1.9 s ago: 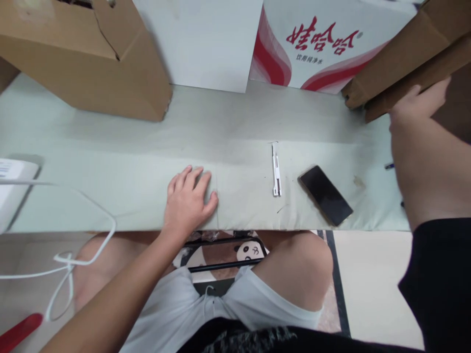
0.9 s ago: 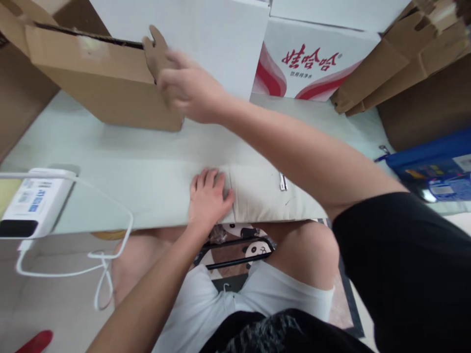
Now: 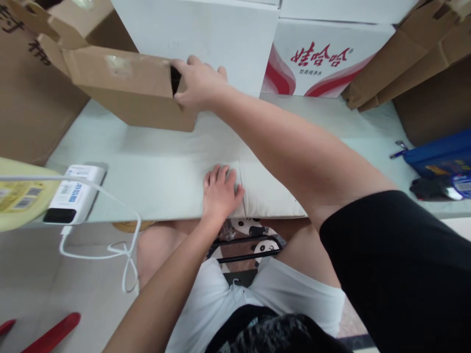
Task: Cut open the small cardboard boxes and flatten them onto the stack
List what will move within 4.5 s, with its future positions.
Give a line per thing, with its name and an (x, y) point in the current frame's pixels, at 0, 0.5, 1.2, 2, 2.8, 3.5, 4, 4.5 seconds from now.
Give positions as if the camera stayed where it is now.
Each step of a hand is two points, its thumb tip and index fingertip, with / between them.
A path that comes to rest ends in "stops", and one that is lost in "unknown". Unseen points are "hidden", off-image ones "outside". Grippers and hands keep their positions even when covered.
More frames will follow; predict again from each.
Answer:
small brown cardboard box: (136, 88) (121, 89) (220, 116) (231, 168) (249, 165) (241, 152) (238, 156) hidden
left hand: (237, 185)/(233, 172) (237, 187)/(233, 176) (235, 184)/(232, 175) (203, 164)/(202, 151) (202, 175)/(224, 149) (241, 178)/(239, 150) (246, 164)/(236, 134) unknown
right hand: (183, 96)/(172, 64) (142, 101)/(149, 92) (278, 139)/(269, 122) (340, 154)/(322, 156) (327, 175)/(311, 141) (320, 158)/(310, 133) (306, 151)/(301, 127) (306, 135)/(290, 135)

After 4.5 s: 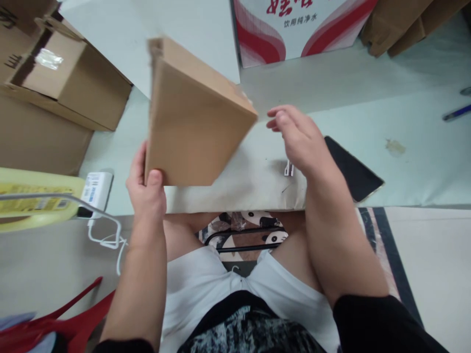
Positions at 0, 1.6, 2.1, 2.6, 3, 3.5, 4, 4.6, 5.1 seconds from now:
small brown cardboard box: hidden (218, 135) (233, 156) (246, 146) (246, 146) (243, 148) stops
white utility knife: (289, 165) (291, 150) (298, 103) (298, 103) (298, 104) (278, 115) (260, 126) (270, 127) (269, 131)
right hand: (270, 115)/(260, 117) (279, 148)/(284, 154) (285, 127)/(284, 110) unknown

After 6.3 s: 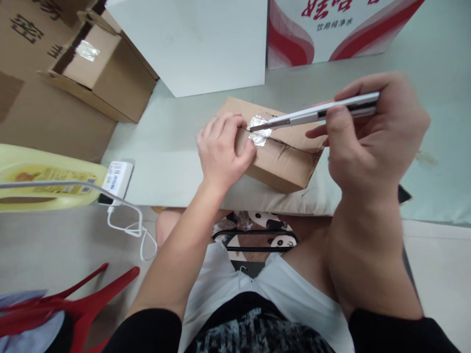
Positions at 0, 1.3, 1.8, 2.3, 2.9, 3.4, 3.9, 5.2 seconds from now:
small brown cardboard box: (271, 145) (264, 146) (264, 147) (264, 146) (265, 146) (270, 144) (267, 148) (235, 175)
white utility knife: (318, 113) (304, 119) (310, 119) (318, 115) (319, 121) hidden hidden (291, 122)
left hand: (252, 141)/(250, 128) (252, 140)/(250, 128) (252, 141)/(250, 128) (252, 139)/(251, 129) (253, 141)/(250, 128) (253, 141)/(250, 128) (246, 149)/(244, 132) (196, 161)/(182, 154)
right hand: (334, 109)/(331, 108) (300, 114)/(282, 121) (305, 117)/(285, 120) (307, 114)/(288, 118) (309, 124)/(290, 122) (337, 113)/(313, 121) outside/(434, 65) (298, 129)/(293, 157)

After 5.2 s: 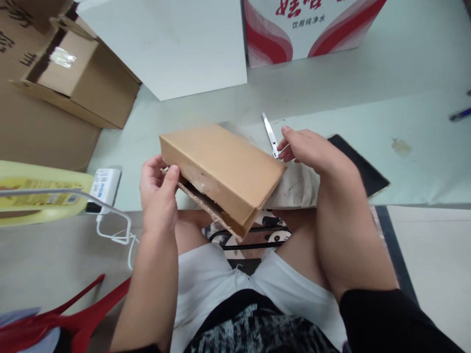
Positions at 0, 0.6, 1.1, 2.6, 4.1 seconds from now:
small brown cardboard box: (221, 175) (225, 170) (235, 134) (218, 153) (206, 174)
left hand: (179, 163)/(166, 157) (178, 167)/(181, 164) (189, 170)/(192, 169) (198, 198)/(192, 194) (140, 181)/(155, 168)
right hand: (278, 126)/(277, 153) (254, 167)/(248, 125) (261, 126)/(263, 107) (255, 128)/(243, 128) (257, 165)/(249, 136)

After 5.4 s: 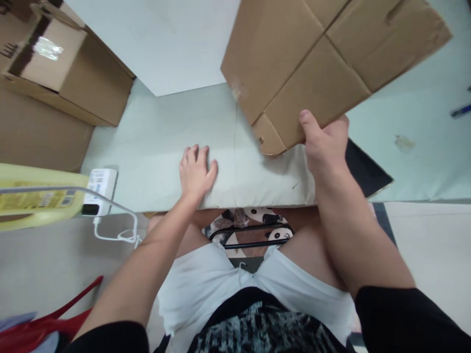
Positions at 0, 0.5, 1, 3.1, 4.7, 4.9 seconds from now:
small brown cardboard box: (320, 59) (441, 48) outside hidden (444, 10) (444, 10)
small brown cardboard box: (72, 71) (72, 71) (72, 71) hidden (214, 146) (226, 150)
right hand: (301, 110)/(302, 106) (440, 110)/(464, 105) outside (220, 166)/(215, 157) (269, 138)/(256, 83) (280, 132)/(251, 87)

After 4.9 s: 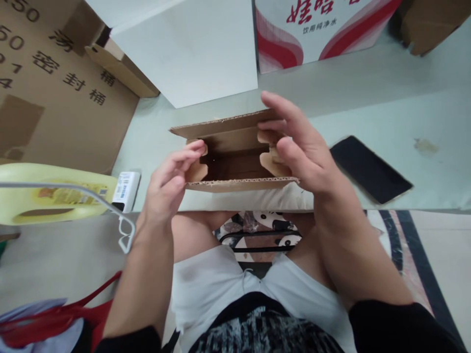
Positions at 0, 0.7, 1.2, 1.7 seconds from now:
small brown cardboard box: (235, 155) (238, 152) (191, 117) (223, 136)
left hand: (184, 177)/(197, 158) (199, 154)/(198, 148) (154, 158)/(173, 156) (216, 169)/(227, 171)
right hand: (281, 138)/(255, 100) (283, 126)/(267, 126) (242, 160)/(234, 140) (254, 163)/(239, 162)

